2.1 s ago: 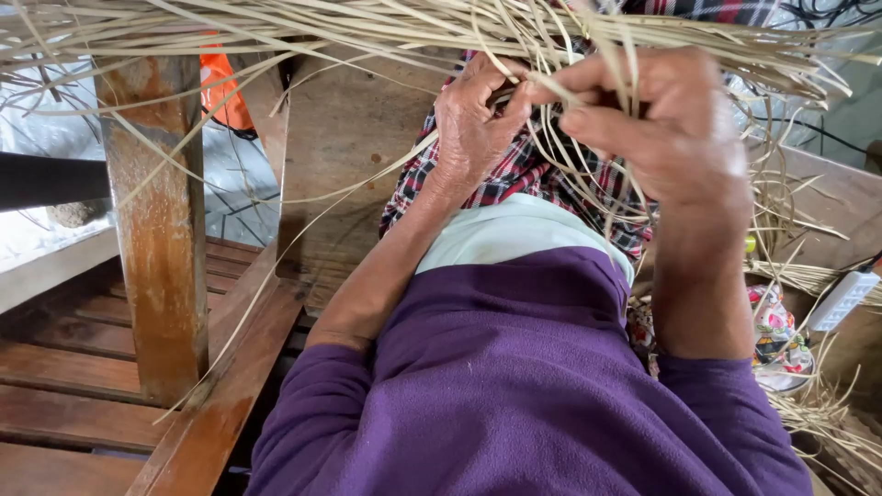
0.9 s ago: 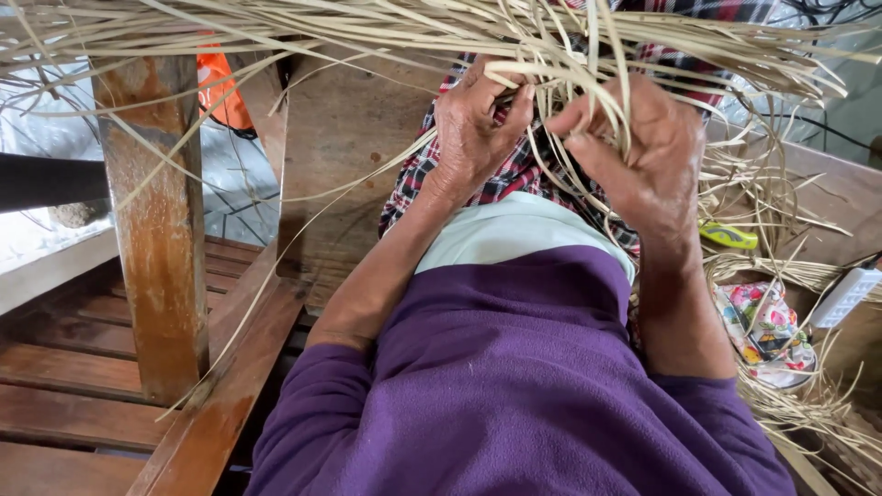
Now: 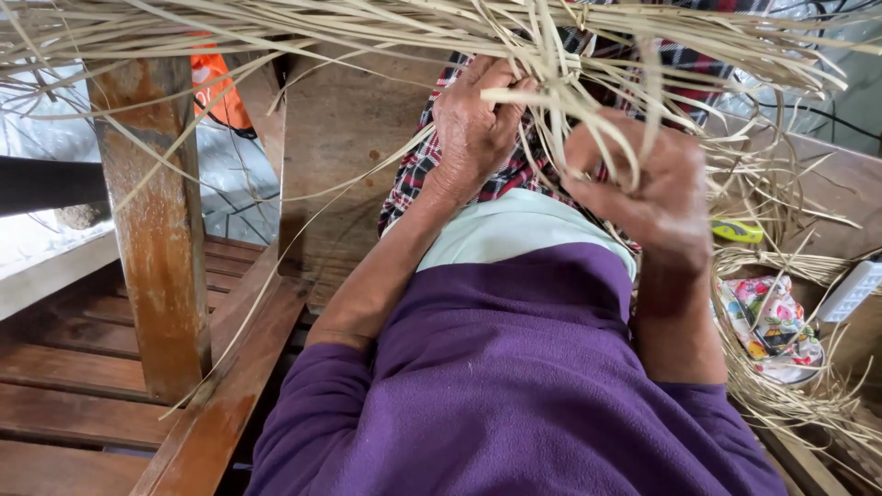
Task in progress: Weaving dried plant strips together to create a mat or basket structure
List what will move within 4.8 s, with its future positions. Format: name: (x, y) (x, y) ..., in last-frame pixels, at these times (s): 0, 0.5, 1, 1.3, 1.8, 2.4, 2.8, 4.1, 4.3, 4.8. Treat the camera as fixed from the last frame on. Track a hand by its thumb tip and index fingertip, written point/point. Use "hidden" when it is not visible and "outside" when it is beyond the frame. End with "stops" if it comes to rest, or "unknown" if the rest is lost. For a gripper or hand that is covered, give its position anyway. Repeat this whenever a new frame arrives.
partly woven bunch of dried plant strips: (560, 69) (567, 69) (559, 69) (559, 72) (545, 76) (540, 62) (542, 65) (560, 79) (564, 73) (562, 69)
left hand: (531, 80)/(528, 71) (538, 90)/(532, 71) (527, 92)/(529, 70) (531, 85)/(531, 65) (533, 89)/(526, 73) (532, 98)/(537, 80) (532, 92)/(524, 89) (527, 95)/(531, 81) (542, 87)/(536, 78) (538, 82)/(529, 81)
right hand: (570, 186)/(575, 172) (562, 133)/(549, 128) (537, 122)/(545, 112) (548, 122)/(548, 112) (548, 102)/(539, 84) (547, 84)/(543, 48) (552, 75)/(567, 69) (553, 134)/(553, 121) (548, 141)/(552, 124) (601, 149)/(595, 135)

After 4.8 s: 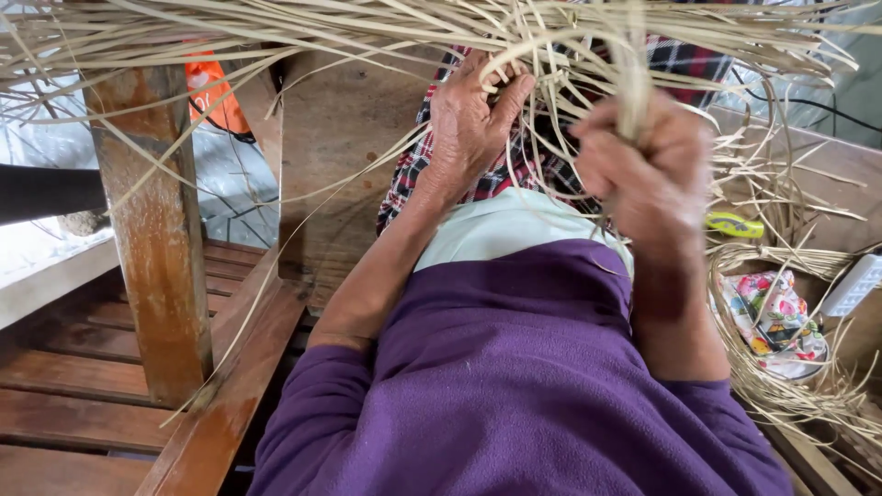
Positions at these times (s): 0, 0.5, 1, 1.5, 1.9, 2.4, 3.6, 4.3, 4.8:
partly woven bunch of dried plant strips: (551, 66) (552, 69) (552, 66) (544, 68) (535, 67) (539, 59) (529, 63) (542, 80) (543, 83)
left hand: (528, 80)/(519, 79) (528, 88)/(524, 65) (526, 87)/(525, 74) (527, 81)/(522, 75) (529, 87)/(518, 58) (530, 88)/(526, 85) (526, 88)/(526, 85) (518, 80)/(480, 81) (529, 81)/(527, 78)
right hand: (591, 145)/(585, 131) (537, 117)/(541, 113) (533, 128)/(536, 117) (559, 105)/(551, 96) (533, 83)/(526, 55) (559, 60)/(569, 48) (538, 64)/(524, 52) (556, 133)/(549, 118) (623, 196)/(620, 151)

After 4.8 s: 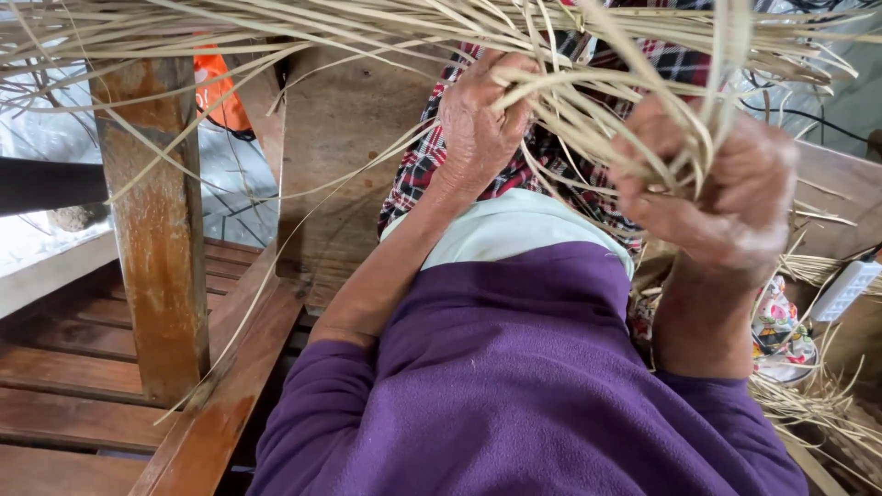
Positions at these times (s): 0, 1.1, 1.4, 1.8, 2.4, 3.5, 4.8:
partly woven bunch of dried plant strips: (554, 85) (558, 71) stops
left hand: (537, 83)/(536, 80) (535, 88)/(536, 68) (538, 86)/(533, 77) (541, 78)/(531, 77) (541, 83)/(540, 76) (543, 80)/(542, 81) (526, 66)/(513, 75)
right hand: (633, 198)/(632, 153) (570, 111)/(564, 87) (562, 114)/(563, 117) (572, 105)/(568, 95) (595, 108)/(603, 77) (580, 148)/(575, 131) (577, 120)/(590, 97)

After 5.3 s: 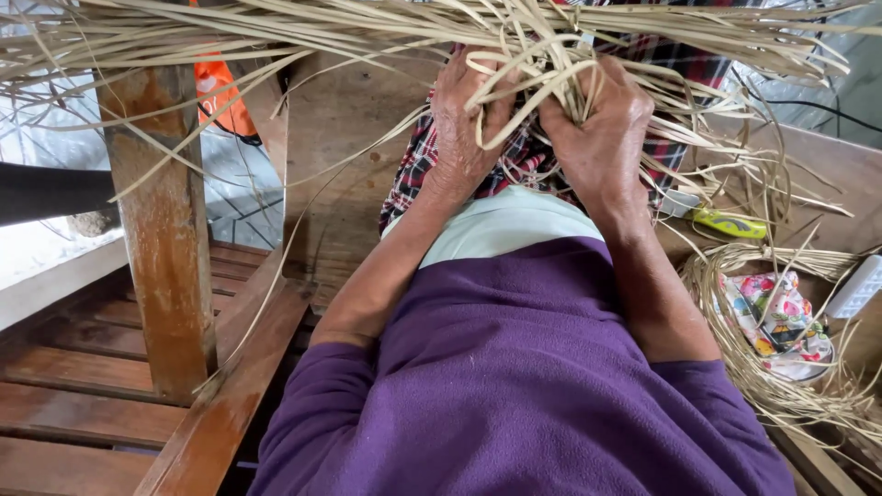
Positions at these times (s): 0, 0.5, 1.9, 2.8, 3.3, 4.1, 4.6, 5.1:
left hand: (519, 76)/(514, 75) (526, 92)/(526, 81) (519, 79)/(484, 63) (531, 81)/(525, 60) (530, 98)/(522, 69) (526, 79)/(531, 58) (522, 81)/(521, 76) (539, 85)/(532, 75)
right hand: (551, 92)/(560, 112) (549, 109)/(551, 109) (538, 78)/(540, 49) (561, 92)/(572, 99) (553, 116)/(548, 111) (565, 122)/(569, 122) (549, 103)/(546, 98) (557, 77)/(549, 64)

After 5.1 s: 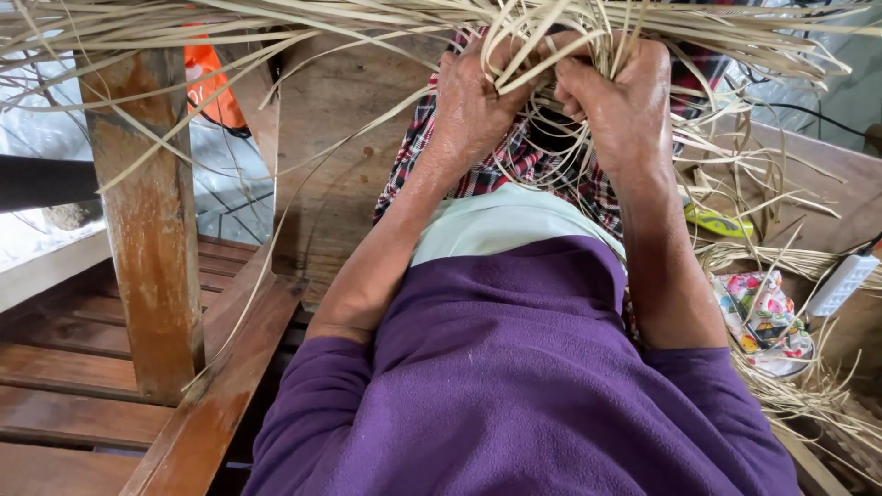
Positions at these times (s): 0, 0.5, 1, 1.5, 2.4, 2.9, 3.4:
partly woven bunch of dried plant strips: (549, 61) (550, 69) (553, 67) (549, 78) (532, 109) (532, 106) (569, 97)
left hand: (544, 75)/(537, 64) (529, 69)/(523, 65) (533, 77)/(526, 69) (542, 73)/(532, 78) (539, 96)/(534, 80) (536, 81)/(525, 75) (581, 64)/(592, 33)
right hand: (564, 66)/(556, 53) (577, 102)/(579, 68) (570, 52)/(574, 22) (569, 81)/(601, 95) (511, 160)/(547, 60) (533, 133)/(548, 86) (520, 143)/(529, 146)

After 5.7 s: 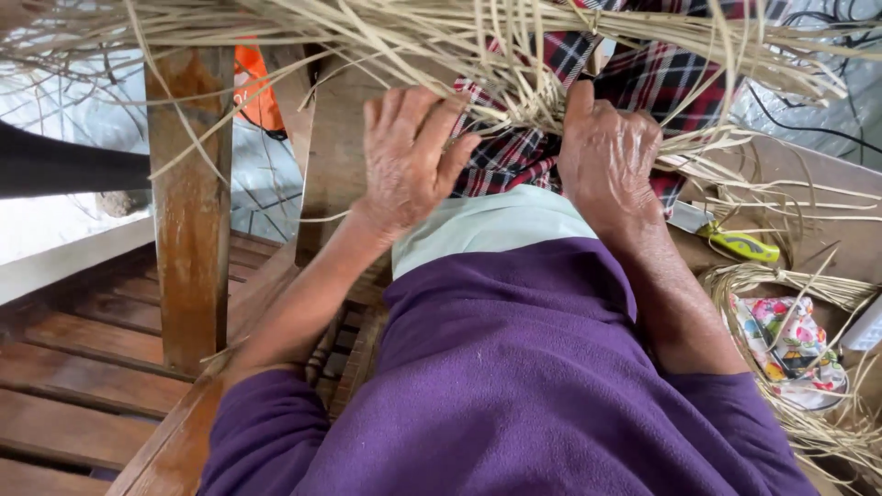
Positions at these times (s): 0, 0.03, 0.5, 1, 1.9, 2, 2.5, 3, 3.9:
partly woven bunch of dried plant strips: (543, 105) (539, 105) (510, 72) (525, 66) (534, 71) (532, 73) (531, 73) (541, 78) (548, 84)
left hand: (476, 128)/(464, 97) (484, 128)/(472, 96) (474, 93)/(477, 96) (496, 88)/(495, 95) (500, 94)/(502, 88) (499, 100)/(505, 79) (506, 84)/(491, 92) (506, 86)/(495, 89) (519, 99)/(505, 107)
right hand: (575, 106)/(575, 115) (576, 109)/(576, 116) (681, 120)/(661, 107) (795, 212)/outside (547, 106)/(547, 58) (548, 107)/(548, 60) (553, 102)/(547, 59) (529, 113)/(563, 102) (532, 185)/(508, 157)

